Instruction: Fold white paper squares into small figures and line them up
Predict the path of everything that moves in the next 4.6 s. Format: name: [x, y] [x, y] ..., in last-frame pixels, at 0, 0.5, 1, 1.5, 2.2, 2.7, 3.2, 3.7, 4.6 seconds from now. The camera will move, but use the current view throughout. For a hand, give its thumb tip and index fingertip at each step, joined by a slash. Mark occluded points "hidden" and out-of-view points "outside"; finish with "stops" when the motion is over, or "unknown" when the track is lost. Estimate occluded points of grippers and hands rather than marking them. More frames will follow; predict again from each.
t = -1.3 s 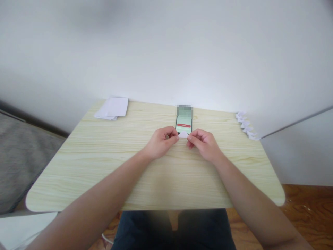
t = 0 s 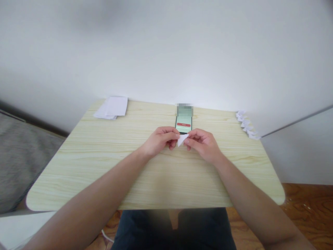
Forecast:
left hand: [181, 136]/[179, 140] [183, 137]/[180, 140] [184, 137]/[181, 142] [183, 137]/[182, 144] [183, 138]/[181, 141] [183, 138]/[181, 141] [182, 140]/[182, 142] [179, 144]/[181, 142] [180, 144]/[181, 146]

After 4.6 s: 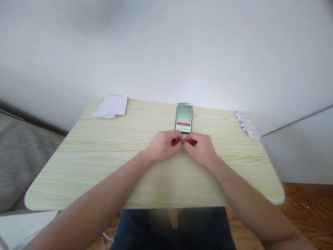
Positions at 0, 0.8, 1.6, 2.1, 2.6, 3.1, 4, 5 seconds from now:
left hand: [180, 144]/[181, 145] [180, 141]/[184, 139] [178, 143]/[179, 143] [179, 141]/[180, 142] [182, 142]/[181, 142] [182, 141]/[179, 142] [182, 140]/[181, 139] [182, 138]/[179, 141]

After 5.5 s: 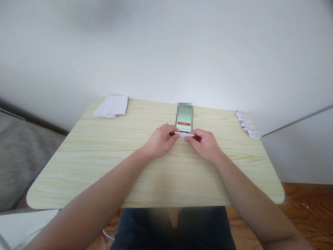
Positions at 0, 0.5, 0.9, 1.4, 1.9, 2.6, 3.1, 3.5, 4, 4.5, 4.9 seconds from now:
small folded white paper figure: [184, 135] [184, 135] [186, 137] [187, 137] [188, 138] [185, 134] [183, 140] [183, 140] [184, 139] [196, 141] [246, 133]
left hand: [179, 135]/[180, 136] [180, 136]/[179, 137] [182, 137]/[180, 139] [182, 137]/[180, 139] [181, 137]/[180, 140] [177, 134]/[176, 138] [178, 139]/[178, 141] [177, 140]/[177, 143] [176, 141]/[177, 142] [174, 137]/[178, 137] [174, 136]/[177, 136]
right hand: [186, 138]/[187, 139] [187, 139]/[189, 142] [187, 139]/[187, 142] [187, 139]/[186, 141] [186, 140]/[187, 141] [191, 135]/[192, 134] [190, 139]/[188, 139] [190, 141]/[188, 141] [191, 139]/[189, 139] [205, 139]/[203, 139] [255, 134]/[253, 135]

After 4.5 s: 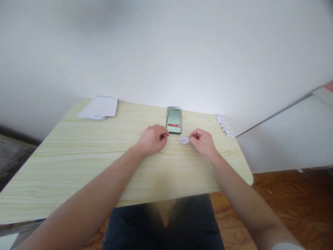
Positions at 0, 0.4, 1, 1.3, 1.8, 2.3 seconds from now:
small folded white paper figure: [185, 140] [224, 132] [232, 139] [234, 137] [236, 142] [236, 142]
left hand: [165, 138]/[169, 137] [165, 137]/[167, 136] [166, 136]/[167, 135] [166, 135]/[167, 135] [147, 123]/[149, 121] [116, 113]/[109, 112]
right hand: [192, 138]/[191, 139] [230, 133]/[229, 134] [236, 136]/[237, 136] [242, 134]/[241, 136] [190, 142]/[189, 143] [183, 143]/[184, 146]

